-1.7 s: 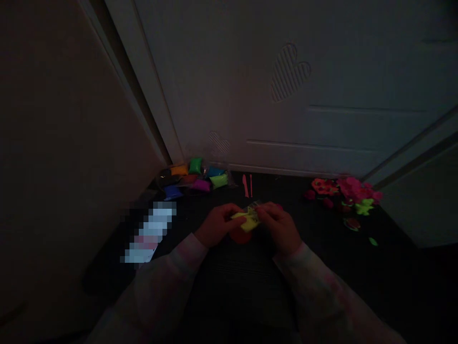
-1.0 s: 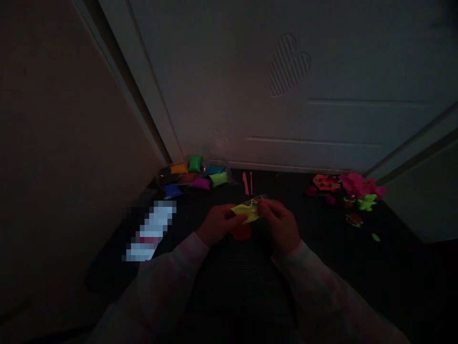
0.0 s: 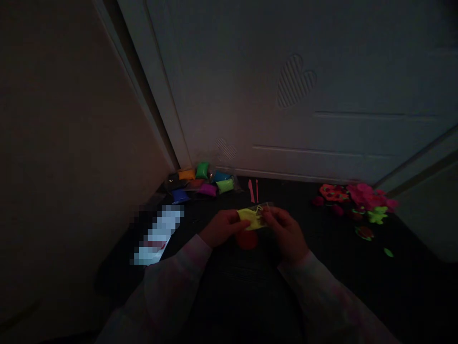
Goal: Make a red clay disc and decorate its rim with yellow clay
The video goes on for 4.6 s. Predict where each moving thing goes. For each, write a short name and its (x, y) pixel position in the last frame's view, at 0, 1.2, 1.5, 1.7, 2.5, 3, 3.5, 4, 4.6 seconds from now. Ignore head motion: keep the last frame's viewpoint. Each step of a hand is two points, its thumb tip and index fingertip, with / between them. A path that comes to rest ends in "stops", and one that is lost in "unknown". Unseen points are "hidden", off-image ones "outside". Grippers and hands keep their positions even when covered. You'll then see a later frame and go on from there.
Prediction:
yellow clay packet: (253, 218) (212, 177) stops
small yellow clay piece: hidden (252, 207) (249, 211) (249, 209) (253, 210) (285, 198) (294, 198) stops
left hand: (250, 224)/(252, 220) (254, 213)/(250, 206) (249, 211)/(247, 210) (251, 214)/(251, 202) (248, 216)/(251, 203) (276, 220)/(274, 204) (270, 209)/(270, 196) (258, 196)/(258, 191) (275, 222)/(275, 208)
right hand: (265, 214)/(260, 210) (253, 215)/(252, 204) (251, 216)/(245, 211) (254, 212)/(248, 207) (253, 214)/(256, 209) (283, 202)/(290, 205) (291, 198)/(299, 203) stops

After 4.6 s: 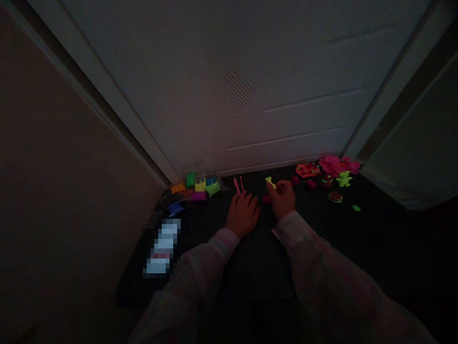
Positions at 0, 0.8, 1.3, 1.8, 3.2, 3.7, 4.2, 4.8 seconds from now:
small yellow clay piece: (270, 183) (269, 183) (255, 191) (246, 204) stops
red clay disc: (240, 228) (240, 228) (240, 228) (237, 220) (245, 239) stops
left hand: (259, 209)/(258, 197) (253, 202)/(250, 189) (231, 194)/(232, 188) (236, 219)/(233, 213) (225, 210)/(226, 206) (205, 201)/(208, 199) (207, 202)/(209, 198) (210, 202)/(211, 199)
right hand: (268, 184)/(276, 187) (267, 185)/(275, 187) (254, 196)/(258, 193) (243, 207)/(243, 203) unknown

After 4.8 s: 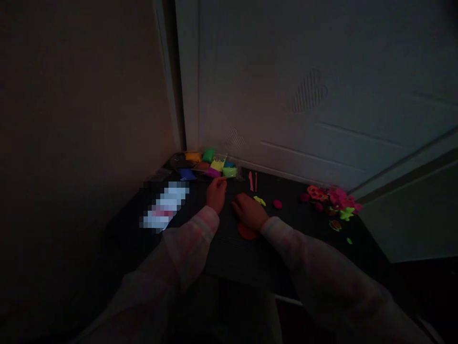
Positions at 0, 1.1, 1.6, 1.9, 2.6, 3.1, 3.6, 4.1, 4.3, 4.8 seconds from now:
small yellow clay piece: (260, 201) (260, 201) (260, 201) (260, 201) (260, 201) (260, 201) (263, 200) (269, 193) (271, 191) (277, 190)
left hand: (225, 183)/(227, 180) (224, 184)/(225, 181) (223, 182)/(225, 181) (223, 182)/(225, 181) (260, 207)/(265, 200) (251, 192)/(253, 188) (251, 193)/(252, 184) (258, 203)/(262, 191) (250, 191)/(249, 180) (260, 209)/(268, 199)
right hand: (232, 205)/(233, 205) (237, 206)/(237, 203) (246, 218)/(243, 203) (257, 200)/(250, 209) (288, 194)/(284, 199) (292, 193)/(286, 199) (267, 201)/(265, 197) (271, 198)/(267, 198) (275, 195)/(272, 194) (278, 194)/(276, 193)

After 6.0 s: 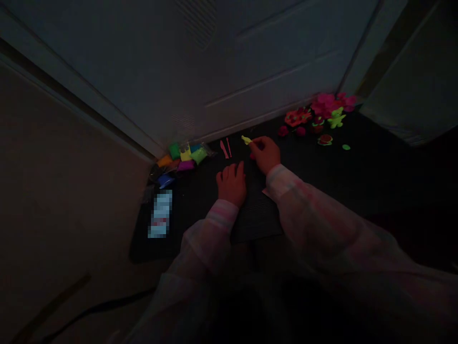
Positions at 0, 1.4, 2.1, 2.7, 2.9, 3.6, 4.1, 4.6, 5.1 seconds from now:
small yellow clay piece: (248, 140) (245, 140) (246, 137) (247, 134) (246, 138) (247, 134) (247, 138) (234, 161) (233, 161)
red clay disc: (235, 194) (235, 194) (235, 194) (235, 194) (235, 194) (235, 194) (235, 194) (235, 195) (208, 168)
left hand: (242, 175)/(240, 160) (236, 180)/(239, 164) (245, 178)/(246, 164) (242, 169)/(238, 156) (222, 161)/(221, 153) (225, 161)/(223, 153) (228, 162)/(227, 156) (239, 193)/(239, 186) (209, 169)/(209, 166)

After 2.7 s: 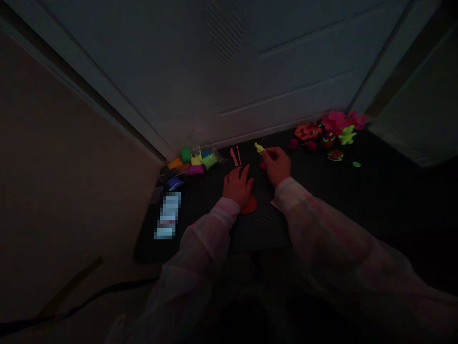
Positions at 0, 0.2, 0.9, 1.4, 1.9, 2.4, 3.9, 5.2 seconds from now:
small yellow clay piece: (260, 148) (258, 152) (260, 149) (260, 152) (245, 172) (245, 172) (249, 164) (247, 165)
red clay disc: (248, 204) (248, 204) (248, 204) (248, 204) (243, 206) (218, 177) (235, 195) (235, 195)
left hand: (251, 180)/(248, 167) (232, 171)/(232, 163) (236, 171)/(233, 163) (239, 173)/(237, 166) (247, 204)/(248, 197) (220, 178)/(219, 174) (231, 173)/(231, 165) (233, 172)/(234, 167)
right hand: (263, 153)/(263, 154) (262, 154)/(262, 155) (265, 153)/(264, 155) (265, 153)/(264, 155) (249, 174)/(249, 173) (250, 174)/(249, 172) (255, 166)/(255, 165) (251, 167)/(251, 166)

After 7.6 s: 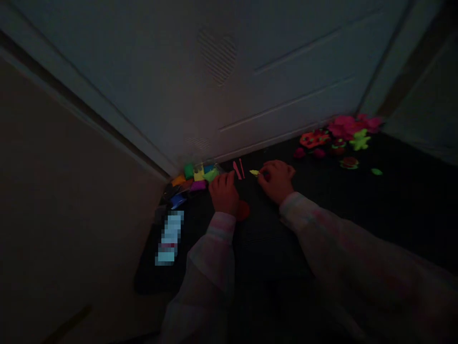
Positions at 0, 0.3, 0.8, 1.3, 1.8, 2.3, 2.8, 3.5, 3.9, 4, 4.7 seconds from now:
small yellow clay piece: (255, 173) (256, 172) (255, 173) (255, 174) (253, 173) (254, 175) (250, 181) stops
left hand: (233, 185)/(235, 173) (234, 187)/(236, 178) (233, 187)/(235, 177) (236, 190)/(238, 178) (243, 190)/(246, 181) (226, 186)/(230, 180) (210, 189)/(213, 183) (208, 189)/(209, 182) (208, 188)/(210, 182) (208, 188)/(210, 182) (213, 188)/(215, 183)
right hand: (260, 175)/(260, 174) (260, 175)/(260, 174) (259, 176)/(259, 175) (258, 177)/(259, 175) (258, 175)/(258, 175) (259, 177)/(258, 177) (242, 185)/(241, 182) (230, 182)/(235, 188) (226, 191)/(230, 193) (226, 192)/(230, 195) (230, 192)/(233, 196)

